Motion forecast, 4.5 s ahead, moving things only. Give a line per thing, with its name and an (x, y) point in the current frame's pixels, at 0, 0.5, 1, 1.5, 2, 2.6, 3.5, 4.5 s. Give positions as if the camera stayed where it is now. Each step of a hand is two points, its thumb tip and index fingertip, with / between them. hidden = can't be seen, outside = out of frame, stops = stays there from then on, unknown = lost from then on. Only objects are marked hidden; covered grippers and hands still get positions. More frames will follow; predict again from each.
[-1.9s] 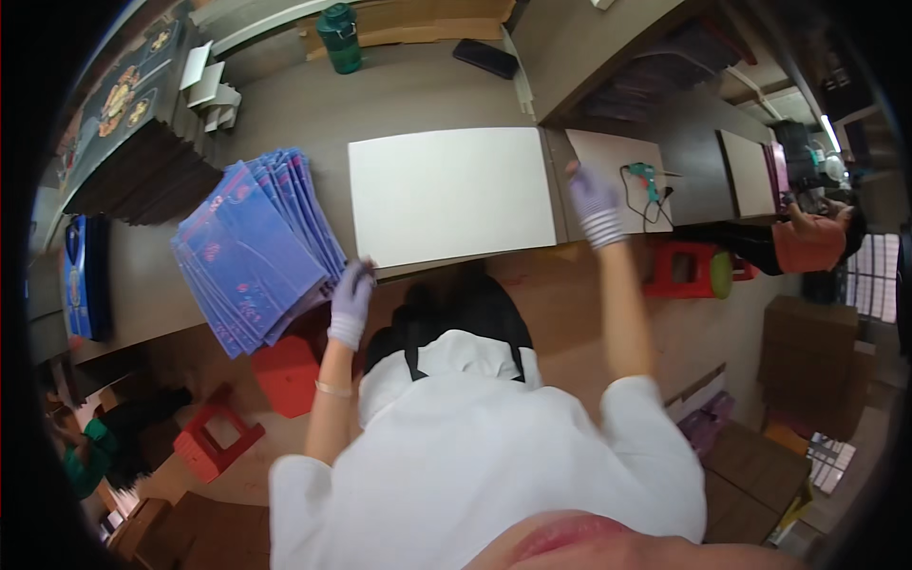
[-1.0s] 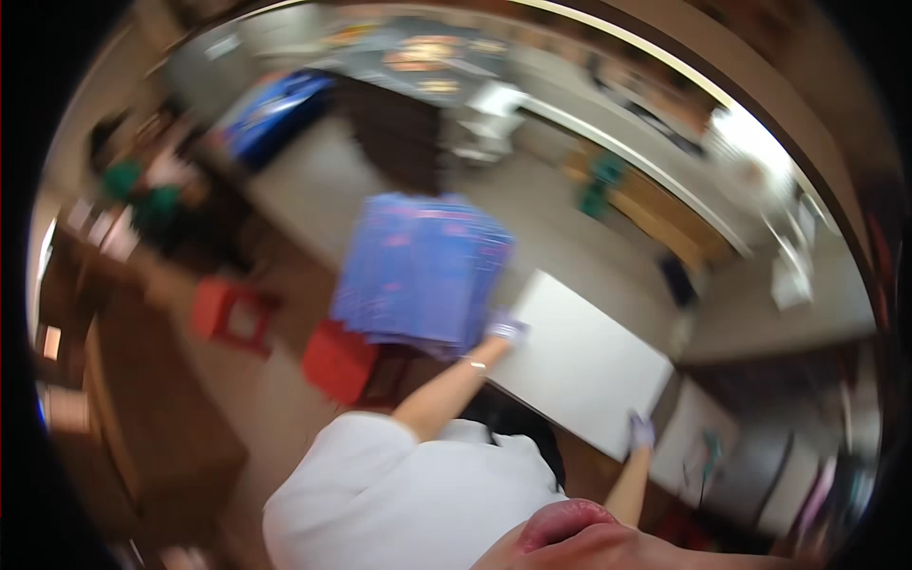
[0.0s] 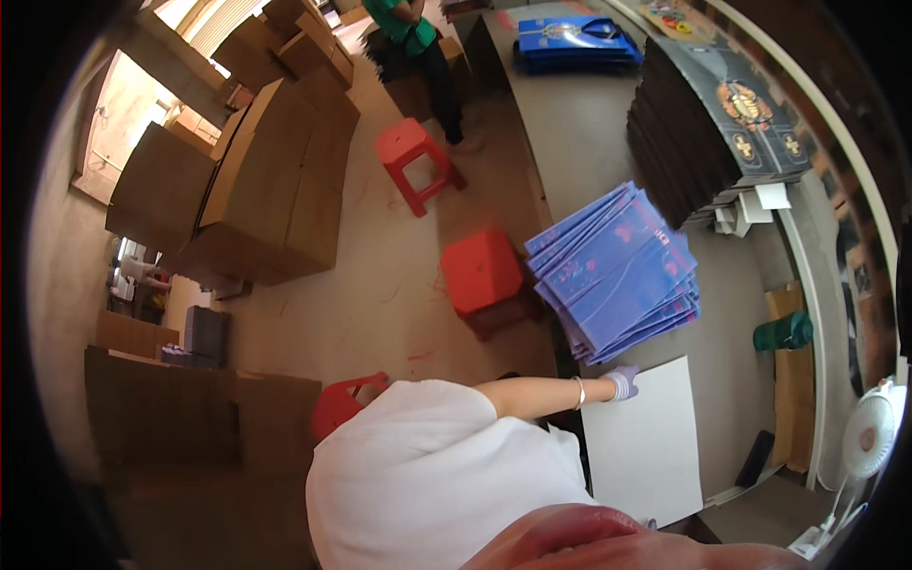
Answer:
stack of white-backed paper sheets: (644, 445) (655, 446) (691, 476) (683, 473) (660, 459) (654, 442) (695, 503) (695, 503)
blue denim-print sheet with white back: (644, 445) (645, 445) (682, 471) (676, 468) (643, 447) (648, 442) (651, 448) (646, 440)
left hand: (634, 389)/(634, 373) (633, 375)/(628, 360) (651, 392)/(657, 390) (643, 392)/(646, 390) (616, 379)/(635, 359) (615, 385)/(637, 363) (611, 394)/(629, 380) (591, 408)/(605, 397)
right hand: (654, 516)/(653, 517) (661, 516)/(656, 514) (642, 555)/(650, 555) (633, 534)/(640, 539) (622, 519)/(639, 527) (629, 520)/(653, 527) (632, 529)/(649, 529) (623, 517)/(631, 517)

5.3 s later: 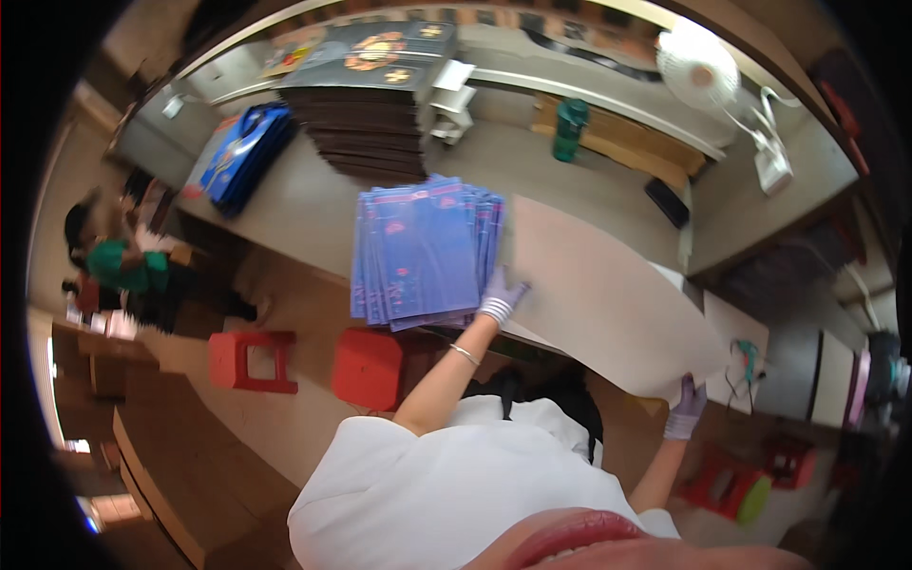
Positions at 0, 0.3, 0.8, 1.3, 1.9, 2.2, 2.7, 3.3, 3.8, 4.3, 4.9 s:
left hand: (526, 283)/(504, 266) (516, 289)/(517, 288) (544, 296)/(545, 282) (586, 313)/(596, 290) (578, 315)/(588, 292) unknown
right hand: (689, 374)/(692, 363) (677, 373)/(677, 367) (655, 337)/(654, 322) (609, 309)/(629, 287) (601, 312)/(615, 288) unknown

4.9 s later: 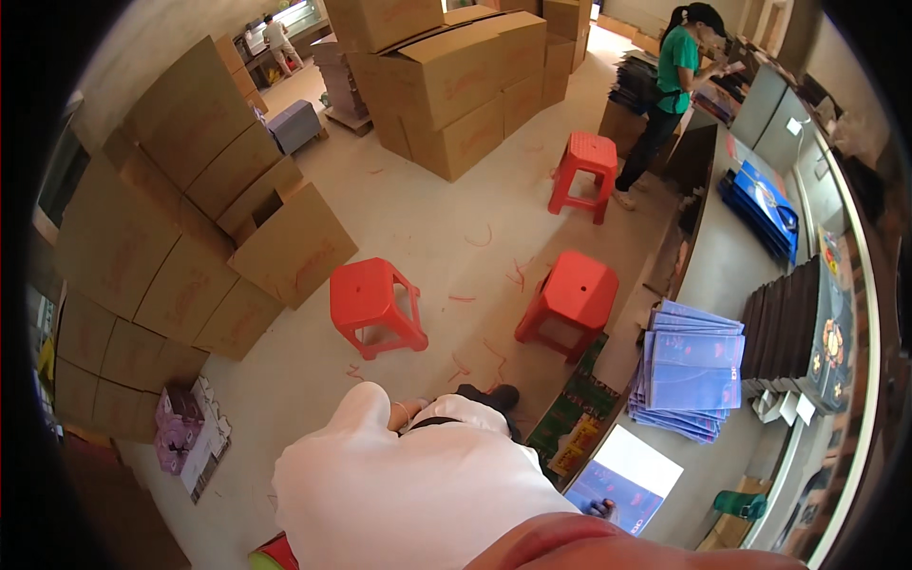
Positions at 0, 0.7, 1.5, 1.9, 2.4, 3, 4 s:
blue denim-print sheet with white back: (617, 500) (617, 500) (617, 500) (617, 500) (617, 500) (687, 412) (691, 366)
left hand: (429, 412)/(426, 415) (442, 401)/(438, 401) (447, 400)/(441, 399) (453, 391)/(451, 392) (604, 453)/(612, 438) (660, 349)/(669, 350) (614, 451)/(637, 445)
right hand: (610, 500)/(604, 500) (609, 503)/(602, 502) (610, 500)/(604, 499) (613, 503)/(605, 501) (534, 545)/(538, 544) (508, 522)/(515, 522) outside

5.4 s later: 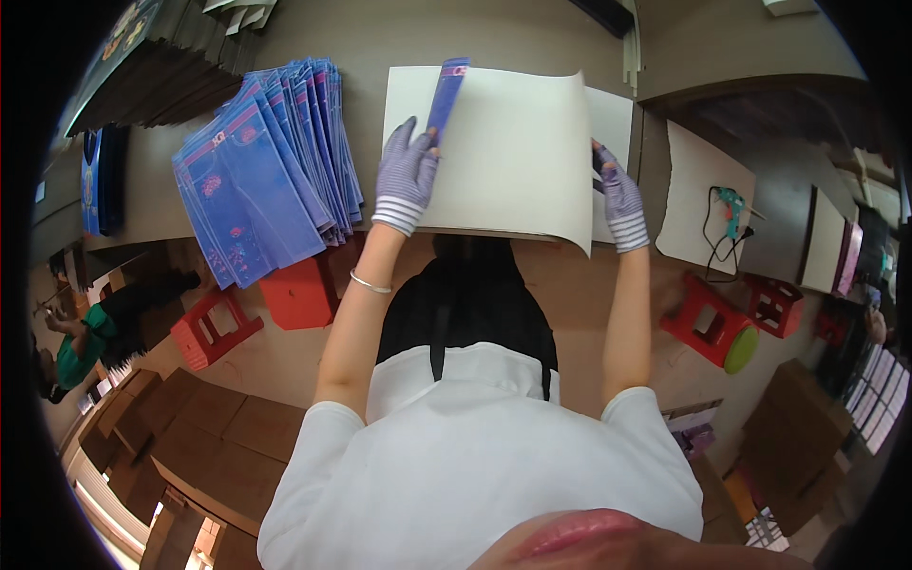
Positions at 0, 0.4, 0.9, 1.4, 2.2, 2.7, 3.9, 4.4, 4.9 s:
left hand: (437, 153)/(432, 131) (494, 165)/(494, 134) (496, 166)/(497, 134) (496, 166)/(498, 135) (502, 167)/(509, 136) (498, 164)/(496, 130) (499, 166)/(505, 134) (504, 167)/(506, 133) (500, 164)/(495, 129)
right hand: (598, 164)/(596, 145) (526, 159)/(550, 123) (530, 155)/(548, 123) (520, 157)/(532, 126) (520, 156)/(530, 125) (521, 158)/(531, 129) (515, 142)/(522, 115) stops

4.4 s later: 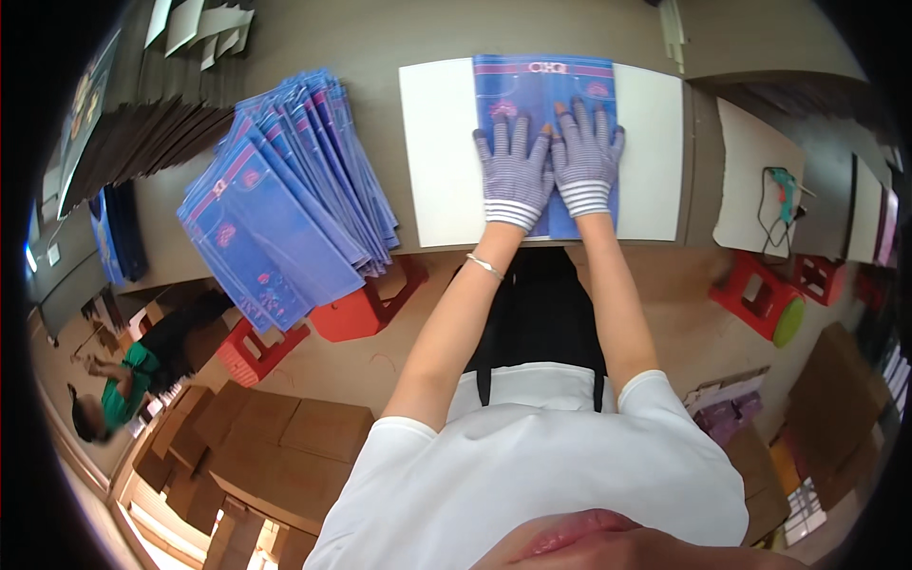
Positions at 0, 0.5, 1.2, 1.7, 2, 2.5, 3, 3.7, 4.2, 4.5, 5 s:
blue denim-print sheet with white back: (547, 147) (550, 148) (550, 148) (550, 146) (545, 150) (548, 149) (552, 147) (553, 150) (551, 150) (549, 149) (426, 123)
left hand: (550, 166)/(548, 127) (545, 163)/(535, 124) (545, 165)/(535, 127) (553, 173)/(540, 123) (521, 78)/(518, 35) (534, 267)/(545, 224) (558, 207)/(575, 176) (544, 197)/(565, 162) (542, 193)/(562, 158) (496, 164)/(486, 134) (391, 229)/(392, 219)
right hand: (560, 135)/(565, 106) (554, 138)/(561, 108) (552, 137)/(562, 107) (551, 143)/(562, 105) (546, 139)/(551, 101) (551, 227)/(548, 188) (599, 259)/(589, 253) (626, 59)/(618, 68) (599, 284)/(596, 288) (629, 266)/(627, 254) (599, 225)/(596, 214)

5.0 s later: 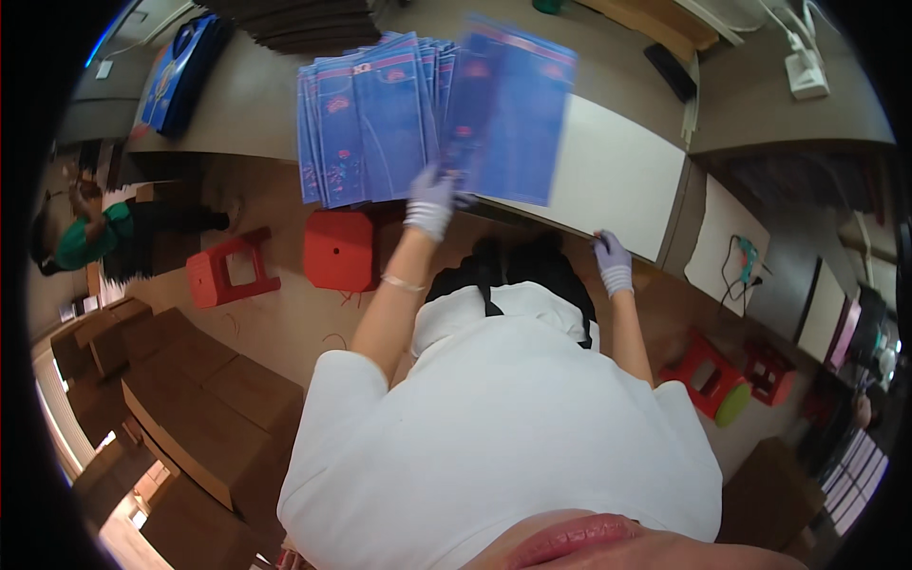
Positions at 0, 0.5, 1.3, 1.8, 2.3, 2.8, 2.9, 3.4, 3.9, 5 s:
blue denim-print sheet with white back: (509, 114) (363, 123) stops
blue denim-print sheet with white back: (598, 171) (598, 171) (591, 170) (619, 170) (605, 173) (601, 165) (599, 165) (592, 167) (588, 168) (581, 168)
left hand: (453, 173)/(455, 168) (437, 166)/(426, 141) (518, 211)/(523, 178) (503, 168)/(485, 141) (514, 152)/(517, 132) (573, 186)/(583, 162) (571, 187)/(580, 163) (565, 188)/(574, 162) (565, 190)/(574, 162) (532, 284)/(548, 260)
right hand: (596, 239)/(595, 232) (662, 213)/(677, 213) (653, 213)/(671, 203) (689, 227)/(698, 214) (663, 206)/(664, 195) (599, 182)/(630, 160) (596, 181)/(625, 159) (591, 183)/(610, 160) (590, 182)/(606, 160) (562, 270)/(568, 244)

